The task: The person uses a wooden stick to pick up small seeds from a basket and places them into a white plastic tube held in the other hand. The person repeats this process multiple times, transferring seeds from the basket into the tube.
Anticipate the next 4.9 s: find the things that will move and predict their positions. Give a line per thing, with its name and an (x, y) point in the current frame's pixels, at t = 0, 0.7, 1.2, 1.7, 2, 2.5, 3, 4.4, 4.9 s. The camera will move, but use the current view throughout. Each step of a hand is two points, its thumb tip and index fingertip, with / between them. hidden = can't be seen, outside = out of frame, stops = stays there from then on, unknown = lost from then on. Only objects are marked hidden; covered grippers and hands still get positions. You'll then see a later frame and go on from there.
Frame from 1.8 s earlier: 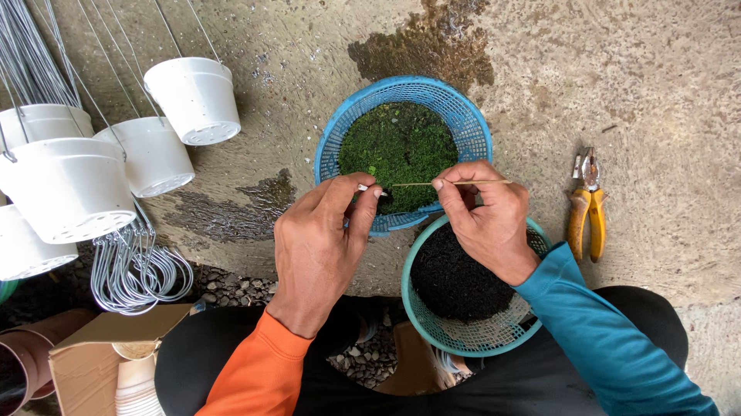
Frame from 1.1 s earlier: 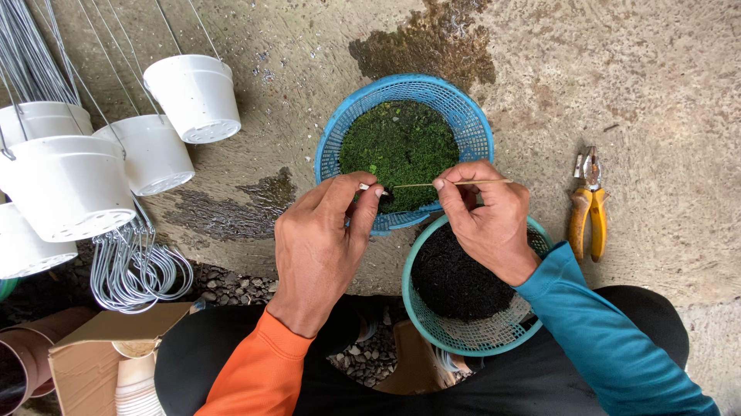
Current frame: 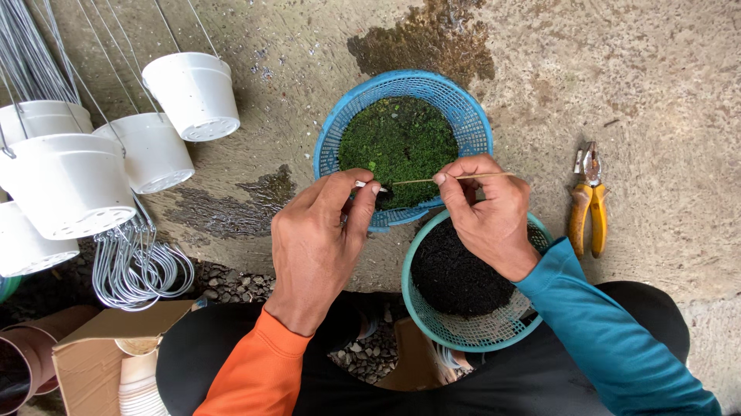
thin wooden stick: (454, 178) (451, 179) (449, 180) (454, 178) (449, 178) (452, 175) (452, 174) (493, 154) (463, 166)
slim white pointed plastic tube: (370, 186) (372, 186) (372, 186) (369, 185) (373, 185) (371, 186) (371, 186) (368, 181) (386, 173)
left hand: (373, 186)/(365, 177) (375, 187)/(367, 178) (374, 187)/(366, 178) (370, 186)/(361, 177) (376, 185)/(366, 176) (373, 186)/(362, 177) (374, 185)/(366, 176) (365, 178)/(355, 168) (383, 169)/(374, 162)
right hand: (442, 176)/(446, 174) (441, 176)/(444, 175) (438, 178)/(442, 175) (443, 174)/(446, 172) (438, 174)/(443, 174) (441, 171)/(446, 171) (440, 171)/(447, 169) (488, 151)/(497, 149) (453, 164)/(460, 164)

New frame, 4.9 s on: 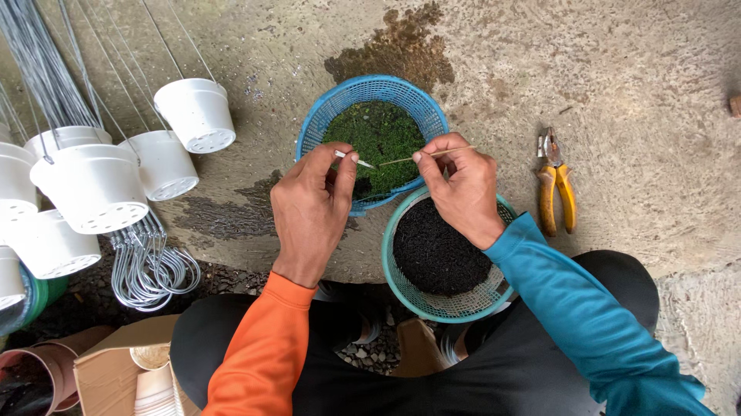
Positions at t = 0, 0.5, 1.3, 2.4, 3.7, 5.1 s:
thin wooden stick: (428, 155) (427, 152) (432, 149) (433, 148) (432, 146) (509, 197)
slim white pointed plastic tube: (354, 159) (351, 157) (342, 154) (358, 159) (355, 160) (435, 237)
left hand: (352, 156)/(344, 151) (350, 154)/(342, 149) (340, 149)/(332, 146) (358, 156)/(351, 153) (353, 159)/(345, 150) (434, 243)/(431, 234)
right hand: (419, 154)/(425, 154) (418, 150)/(424, 151) (422, 148)/(430, 147) (422, 147)/(430, 150) (432, 141)/(439, 139) (498, 194)/(507, 197)

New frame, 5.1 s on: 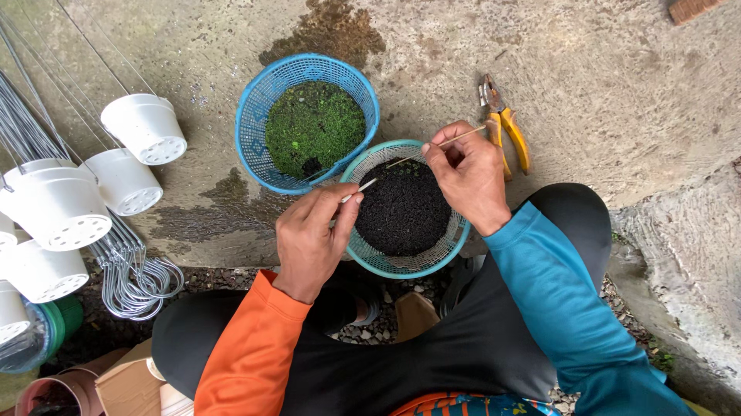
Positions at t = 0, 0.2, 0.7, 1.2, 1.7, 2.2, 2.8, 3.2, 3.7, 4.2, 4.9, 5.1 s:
thin wooden stick: (438, 146) (435, 147) (428, 148) (422, 152) (419, 154) (419, 153) (418, 154) (416, 156) (415, 156) (414, 155) (416, 153) (433, 144)
right hand: (427, 145)/(435, 146) (424, 147)/(432, 146) (421, 148)/(427, 148) (414, 152)/(421, 150) (410, 153)/(418, 153) (410, 152)/(418, 152) (410, 154)/(417, 154) (408, 156)/(415, 154) (405, 157)/(412, 155) (405, 157)/(413, 154) (408, 153)/(416, 151) (422, 145)/(430, 144)

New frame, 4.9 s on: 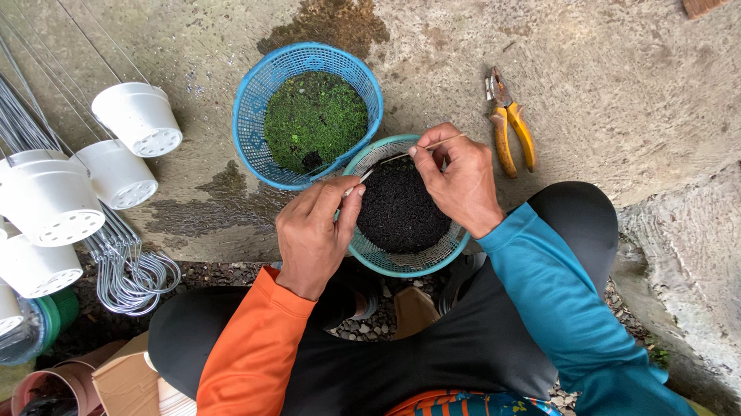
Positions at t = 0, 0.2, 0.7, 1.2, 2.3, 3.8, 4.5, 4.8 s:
thin wooden stick: (423, 148) (440, 138) (435, 147) (457, 126) (352, 109) (338, 128) (337, 139) (346, 130)
slim white pointed plastic tube: (359, 183) (355, 181) (339, 179) (318, 173) (230, 121) (234, 138) (232, 143) (234, 144)
left hand: (360, 189)/(353, 184) (357, 188)/(349, 182) (327, 175)/(321, 168) (299, 171)/(296, 164) (222, 120)/(214, 114) (241, 138)/(225, 131) (242, 144)/(226, 134) (243, 144)/(229, 137)
right hand: (414, 148)/(422, 146) (428, 140)/(436, 139) (428, 151)/(431, 145) (453, 124)/(458, 119) (359, 103)/(358, 95) (334, 134)/(331, 126) (332, 145)/(328, 137) (340, 136)/(335, 128)

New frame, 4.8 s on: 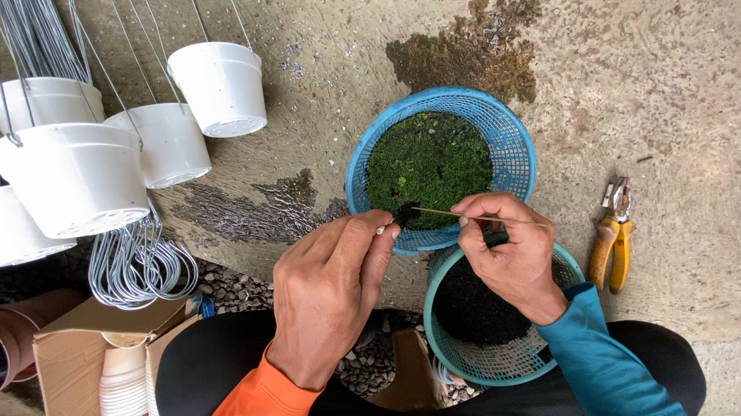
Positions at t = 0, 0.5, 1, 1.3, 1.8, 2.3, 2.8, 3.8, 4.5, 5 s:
thin wooden stick: (479, 217) (478, 220) (470, 213) (469, 212) (467, 207) stops
slim white pointed plastic tube: (382, 229) (385, 228) (391, 227) stops
right hand: (466, 218)/(468, 210) (463, 221)/(466, 213) (456, 213)/(459, 204) (456, 213)/(458, 203) (457, 209)/(458, 203) stops

